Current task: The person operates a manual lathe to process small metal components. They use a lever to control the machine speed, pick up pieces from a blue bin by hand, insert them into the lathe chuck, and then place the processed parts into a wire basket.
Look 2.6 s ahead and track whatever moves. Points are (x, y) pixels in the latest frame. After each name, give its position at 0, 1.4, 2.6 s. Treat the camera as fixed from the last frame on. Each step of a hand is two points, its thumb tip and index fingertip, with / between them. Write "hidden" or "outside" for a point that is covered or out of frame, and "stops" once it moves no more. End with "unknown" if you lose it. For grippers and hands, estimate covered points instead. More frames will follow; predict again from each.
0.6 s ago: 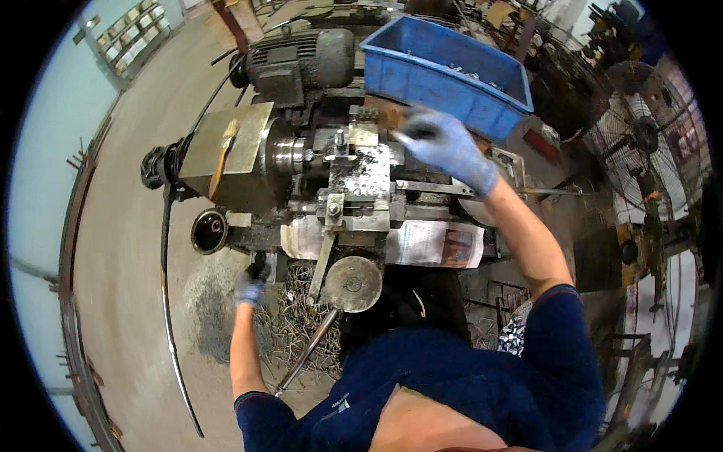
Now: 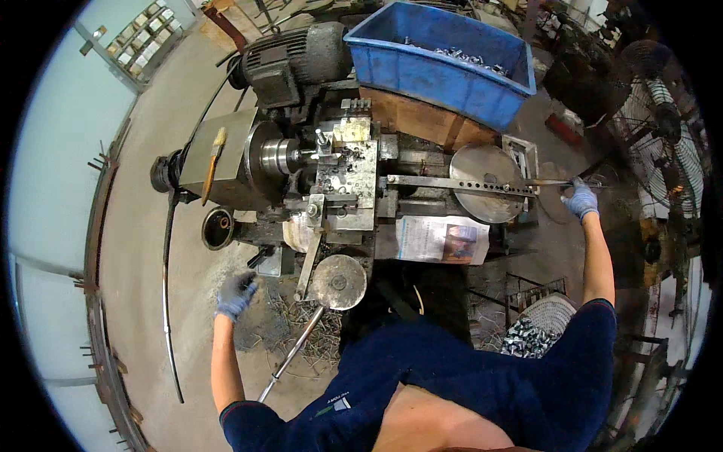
long steel cross-slide lever with round hub: (295, 349) (293, 339) (307, 337)
left hand: (256, 285)/(253, 277) (314, 332)/(309, 326) (272, 258)/(264, 259)
right hand: (563, 197)/(574, 180) (556, 182)/(569, 173) (482, 183)/(489, 175)

